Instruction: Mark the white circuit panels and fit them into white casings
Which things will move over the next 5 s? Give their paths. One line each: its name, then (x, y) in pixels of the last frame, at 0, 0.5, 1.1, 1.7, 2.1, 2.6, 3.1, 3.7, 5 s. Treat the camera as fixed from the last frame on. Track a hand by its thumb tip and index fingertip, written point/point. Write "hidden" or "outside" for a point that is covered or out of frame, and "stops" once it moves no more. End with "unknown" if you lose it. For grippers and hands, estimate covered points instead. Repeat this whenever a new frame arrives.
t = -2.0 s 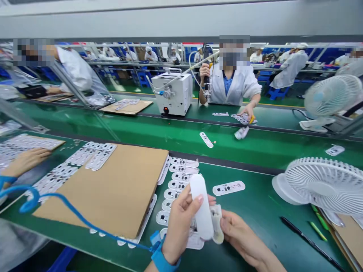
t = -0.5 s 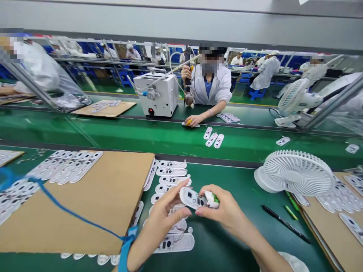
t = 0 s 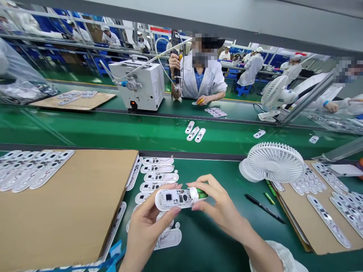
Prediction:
white oval circuit panel: (177, 199) (179, 197) (184, 199) (181, 205) (161, 204) (49, 168) (68, 152) stops
white battery holder with green batteries: (199, 194) (191, 196) hidden hidden (169, 223) (193, 184) (194, 169) (197, 161) (244, 177)
white oval circuit panel: (193, 134) (193, 134) (193, 134) (193, 134) (193, 134) (193, 134) (193, 134) (155, 111) (189, 133)
white oval circuit panel: (200, 135) (200, 135) (200, 135) (200, 135) (200, 135) (200, 135) (200, 135) (160, 113) (191, 138)
white oval circuit panel: (259, 134) (259, 134) (259, 134) (259, 134) (259, 134) (259, 134) (259, 134) (259, 134) (209, 134)
left hand: (179, 206)/(175, 189) (181, 202)/(177, 187) (191, 198)/(182, 176) (185, 190)/(189, 184) (165, 185)/(172, 181) (67, 169)/(77, 162) (144, 137)/(140, 129) (147, 130)/(144, 126) (177, 145)/(176, 142)
right hand: (192, 203)/(187, 188) (187, 210)/(183, 184) (183, 211)/(174, 230) (179, 217)/(173, 238) (182, 205)/(167, 220) (196, 178)/(191, 179) (193, 172)/(190, 173) (190, 172)/(187, 172) (205, 139)/(207, 137)

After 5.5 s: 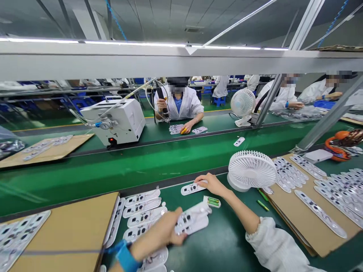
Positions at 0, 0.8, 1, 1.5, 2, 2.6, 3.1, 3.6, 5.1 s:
white oval circuit panel: (192, 215) (205, 222) (194, 222) stops
white oval circuit panel: (193, 224) (203, 237) stops
white oval circuit panel: (193, 188) (194, 200) stops
thin green stick tool: hidden hidden hidden hidden (234, 207) (218, 215) (211, 211) (209, 214) hidden
left hand: (183, 236)/(182, 221) (194, 223)/(197, 217) (206, 232)/(207, 218) (206, 240)/(217, 234) (212, 242)/(214, 231) (207, 229)/(209, 231) (203, 230)/(206, 230) stops
right hand: (198, 182)/(195, 184) (213, 204)/(210, 201) (222, 198)/(218, 196) (237, 195)/(241, 200) (230, 209)/(225, 203) (217, 211)/(211, 216) (206, 213)/(206, 216) (206, 215)/(204, 216) (201, 214)/(201, 219)

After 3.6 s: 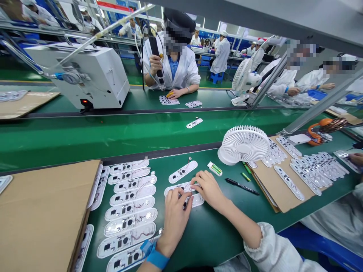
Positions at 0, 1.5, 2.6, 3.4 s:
white oval circuit panel: (183, 172) (183, 172) (186, 182) (185, 183)
left hand: (189, 196)/(192, 195) (189, 196)/(192, 197) (189, 192)/(189, 180) (189, 192)/(190, 180)
right hand: (193, 184)/(191, 185) (188, 183)/(188, 188) (192, 177)/(193, 176) (193, 181)/(194, 182)

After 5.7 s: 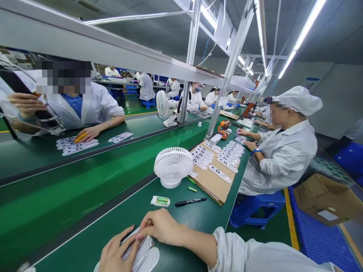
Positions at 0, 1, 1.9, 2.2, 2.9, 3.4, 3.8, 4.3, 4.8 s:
white oval circuit panel: (128, 243) (126, 251) (120, 252) (118, 257) stops
thin green stick tool: hidden (155, 215) (145, 221) (147, 217) (143, 225) (142, 222) (142, 222) (142, 223) (139, 226)
right hand: (136, 238)/(140, 232) (148, 217)/(147, 225) (140, 225)/(139, 231) (142, 219)/(141, 225) (135, 229)/(135, 236) (135, 228)/(134, 235) (135, 228)/(135, 234) (135, 227)/(135, 234) (133, 229)/(133, 237)

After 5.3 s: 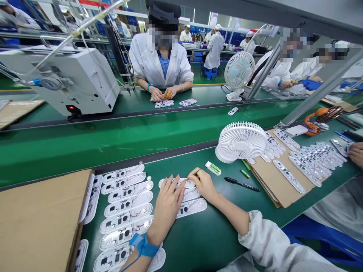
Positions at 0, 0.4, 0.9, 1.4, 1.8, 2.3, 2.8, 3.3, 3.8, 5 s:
thin green stick tool: (196, 175) (198, 175) (195, 177) (202, 171) (194, 183) (191, 185) (196, 192) (197, 192) (198, 187) (199, 187)
left hand: (182, 189)/(185, 181) (190, 203)/(186, 184) (189, 199)/(187, 182) (189, 207)/(186, 188) (187, 210)/(188, 193) (187, 209)/(188, 193) (186, 208)/(187, 192) (186, 207)/(187, 190) (186, 207)/(189, 193) (189, 205)/(189, 194)
right hand: (191, 173)/(190, 178) (193, 176)/(192, 179) (190, 178)/(188, 183) (197, 172)/(192, 175) (191, 188)/(189, 187) (190, 188)/(188, 186) (194, 191)/(193, 193) (198, 193)/(192, 194) (195, 188)/(195, 191) (195, 187)/(194, 190)

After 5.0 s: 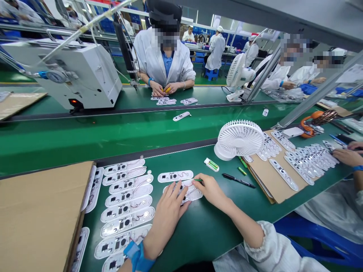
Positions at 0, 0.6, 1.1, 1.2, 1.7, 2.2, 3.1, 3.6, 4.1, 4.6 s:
thin green stick tool: (198, 181) (198, 182) (208, 168) (209, 168) (203, 176) (202, 176) (196, 179) (198, 179) (194, 192) (199, 194)
left hand: (187, 198)/(188, 187) (188, 183)/(190, 185) (188, 182)/(191, 184) (188, 182)/(191, 184) (188, 182)/(190, 184) (188, 182)/(189, 185) (187, 190)/(190, 183) (185, 191)/(189, 183) (184, 200)/(185, 193) (184, 200)/(189, 195)
right hand: (194, 181)/(192, 184) (194, 182)/(192, 185) (205, 168)/(201, 177) (206, 168)/(202, 177) (197, 175)/(196, 181) (194, 176)/(199, 178) (193, 178)/(195, 185) (193, 176)/(197, 182) (192, 191)/(192, 192) (198, 194)/(196, 197)

